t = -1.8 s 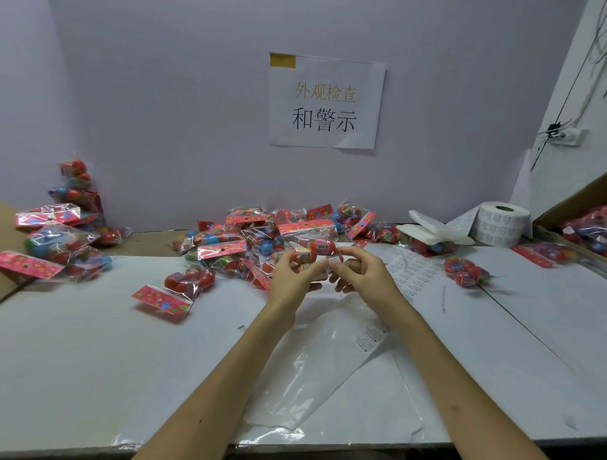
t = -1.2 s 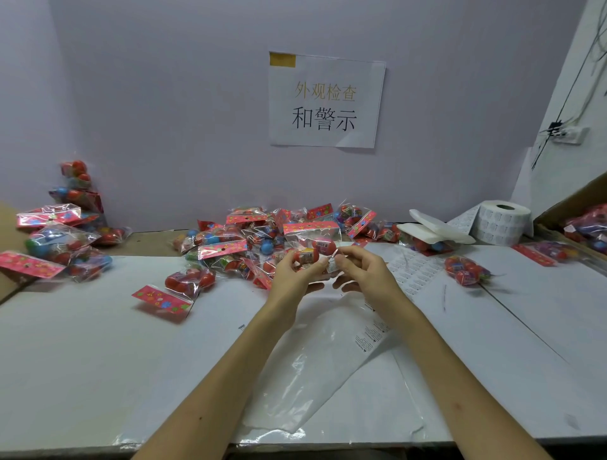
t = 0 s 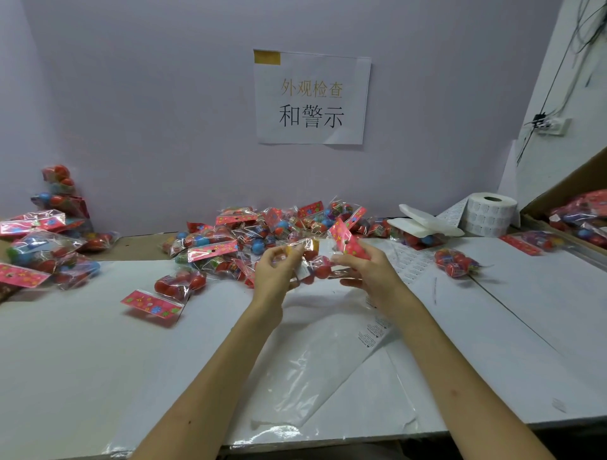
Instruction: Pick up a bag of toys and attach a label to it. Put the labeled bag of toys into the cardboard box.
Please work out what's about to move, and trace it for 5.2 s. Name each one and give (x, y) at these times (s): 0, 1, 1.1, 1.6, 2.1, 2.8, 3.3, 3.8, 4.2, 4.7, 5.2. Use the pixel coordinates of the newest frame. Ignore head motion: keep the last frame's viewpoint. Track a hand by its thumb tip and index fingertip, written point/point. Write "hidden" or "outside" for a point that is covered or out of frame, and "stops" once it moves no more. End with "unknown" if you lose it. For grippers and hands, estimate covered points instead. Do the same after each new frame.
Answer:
clear bag of toy eggs with red header: (250, 270) (250, 270) (250, 270) (272, 267) (279, 258) (316, 241) (304, 252) (303, 263) (310, 264) (305, 268) (305, 270)
left hand: (302, 245)/(294, 248) (296, 247)/(303, 252) (297, 249)/(303, 253) (278, 286)/(273, 255) (277, 256)/(275, 255) (314, 256)/(307, 254) (298, 265)/(303, 264) (303, 263)/(298, 261) (303, 249)/(302, 257) (291, 246)/(297, 252) (249, 246)/(254, 245)
right hand: (331, 256)/(333, 247) (468, 214)/(463, 207) (439, 213)/(432, 205) (304, 260)/(302, 245) (313, 261)/(313, 241) (328, 238)/(326, 238) (313, 246)/(310, 245) (307, 252)/(305, 250) (315, 249)/(315, 250) (307, 254)/(311, 249) (306, 257)/(308, 252)

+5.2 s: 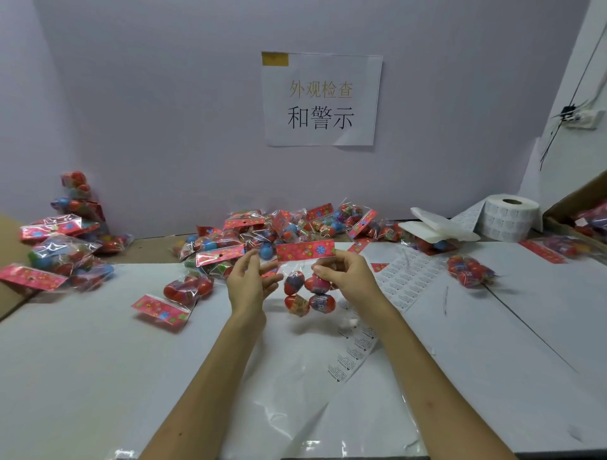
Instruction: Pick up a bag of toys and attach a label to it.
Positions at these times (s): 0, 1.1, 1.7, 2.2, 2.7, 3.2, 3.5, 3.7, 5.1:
clear bag of toy eggs with red header: (308, 282) (331, 258) (327, 267) (297, 277) (291, 276) stops
long white strip of labels: (353, 334) (353, 334) (353, 334) (358, 331) (354, 331) (357, 331) (362, 327) (364, 324) (322, 297)
left hand: (255, 253)/(260, 251) (325, 264)/(327, 267) (326, 272)/(321, 265) (301, 273)/(276, 256) (334, 307)/(339, 295) (330, 319)/(337, 296) (330, 313)/(332, 294) (334, 310)/(333, 292) (332, 274)/(315, 251)
right hand: (311, 266)/(313, 261) (346, 243)/(342, 242) (335, 251)/(336, 262) (340, 318)/(347, 281) (354, 303)/(350, 298) (338, 306)/(338, 288) (342, 281)/(340, 280) (342, 273)/(338, 272) (339, 250)/(344, 238)

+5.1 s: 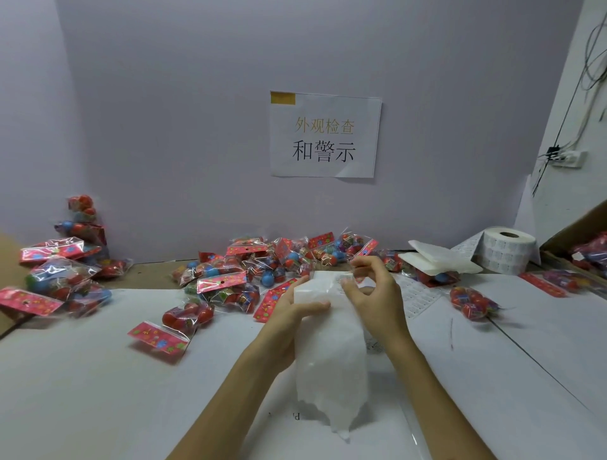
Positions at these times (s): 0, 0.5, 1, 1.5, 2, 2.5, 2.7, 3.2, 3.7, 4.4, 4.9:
long white strip of labels: (332, 327) (328, 337) (326, 339) (330, 338) (332, 338) (332, 331) (338, 330) (371, 341) (360, 364) (356, 369) (356, 369)
small white label sticker: hidden hidden hidden hidden (334, 295) (371, 279) (387, 271) (392, 270) (364, 276) (322, 280) (314, 283)
left hand: (337, 304)/(319, 279) (319, 293)/(301, 268) (321, 293)/(310, 259) (321, 301)/(323, 267) (320, 307)/(328, 273) (316, 302)/(308, 271) (324, 317)/(336, 284) (345, 309)/(346, 301) (347, 314)/(355, 317) (311, 277)/(333, 287) (307, 279)/(330, 289)
right hand: (343, 279)/(349, 267) (314, 303)/(322, 285) (316, 307)/(325, 295) (330, 300)/(333, 295) (335, 294)/(335, 295) (379, 269)/(371, 261) (396, 264)/(390, 257) (394, 264)/(388, 257) (346, 278)/(354, 267) (312, 309)/(319, 274) (325, 295)/(326, 290)

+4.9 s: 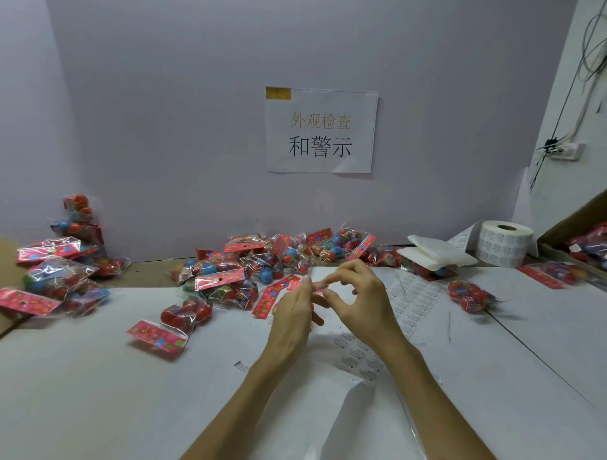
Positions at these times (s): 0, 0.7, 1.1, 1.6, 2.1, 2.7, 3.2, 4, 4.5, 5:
clear bag of toy eggs with red header: hidden (306, 307) (301, 287) (280, 273) (278, 273) (277, 273) (281, 272) (294, 263) (308, 264) (308, 264)
small white label sticker: (312, 279) (334, 273) (322, 255) (315, 257) (302, 266) (301, 267) (305, 265) (320, 278) (327, 286) (325, 284)
left hand: (304, 275)/(328, 284) (305, 302)/(281, 297) (309, 321)/(292, 293) (297, 278)/(293, 274) (298, 276)/(300, 271) (296, 275)/(297, 272) (295, 274)/(296, 272) (304, 275)/(296, 265) (310, 271)/(312, 265) (326, 289)/(314, 267)
right hand: (323, 290)/(324, 285) (330, 304)/(332, 267) (318, 298)/(326, 256) (337, 270)/(316, 256) (323, 281)/(302, 264) (314, 290)/(300, 259) (314, 288)/(308, 255) (333, 271)/(330, 258) (328, 273)/(322, 273) (332, 271)/(323, 271)

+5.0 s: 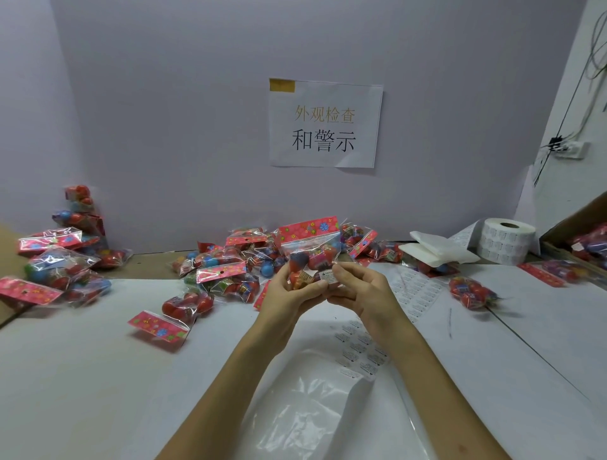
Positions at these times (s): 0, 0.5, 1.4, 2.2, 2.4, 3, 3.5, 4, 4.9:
clear bag of toy eggs with red header: (310, 258) (307, 259) (313, 262) (309, 264) (308, 264) (329, 268) (330, 273) (313, 267) (334, 278)
small white label sticker: (327, 278) (322, 276) (324, 283) (320, 281) (319, 283) (337, 296) (340, 302) (321, 287) (311, 296)
left hand: (328, 283)/(316, 261) (323, 275)/(310, 262) (322, 275)/(312, 260) (324, 275)/(313, 266) (317, 275)/(313, 269) (332, 286)/(323, 271) (338, 289)/(328, 275) (317, 275)/(315, 271) (315, 278)/(306, 269)
right hand: (334, 265)/(325, 265) (325, 269)/(330, 256) (326, 272)/(331, 256) (325, 270)/(330, 255) (324, 278)/(330, 253) (330, 272)/(336, 262) (328, 276)/(341, 262) (323, 276)/(329, 257) (350, 276)/(350, 267)

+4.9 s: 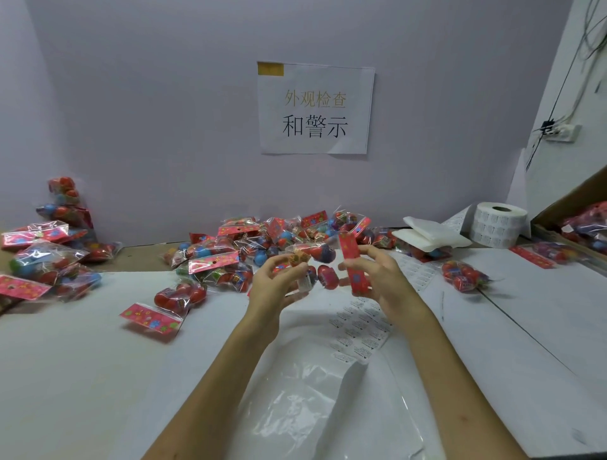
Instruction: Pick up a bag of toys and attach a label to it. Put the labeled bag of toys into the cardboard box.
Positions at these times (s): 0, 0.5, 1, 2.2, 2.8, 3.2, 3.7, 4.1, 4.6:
clear bag of toy eggs with red header: (327, 265) (359, 271) hidden hidden hidden hidden hidden hidden hidden
clear bag of toy eggs with red header: (238, 279) (238, 279) (238, 279) (257, 272) (315, 246) (310, 248) (316, 251) stops
small white label sticker: (304, 283) (332, 287) hidden hidden hidden hidden hidden hidden hidden
right hand: (343, 262)/(343, 253) (361, 256)/(361, 257) (465, 236)/(464, 227) (260, 280)/(268, 260) (327, 264)/(329, 235) (318, 252)/(316, 246) (320, 255)/(315, 253) (323, 248)/(314, 256) (323, 249)/(314, 257)

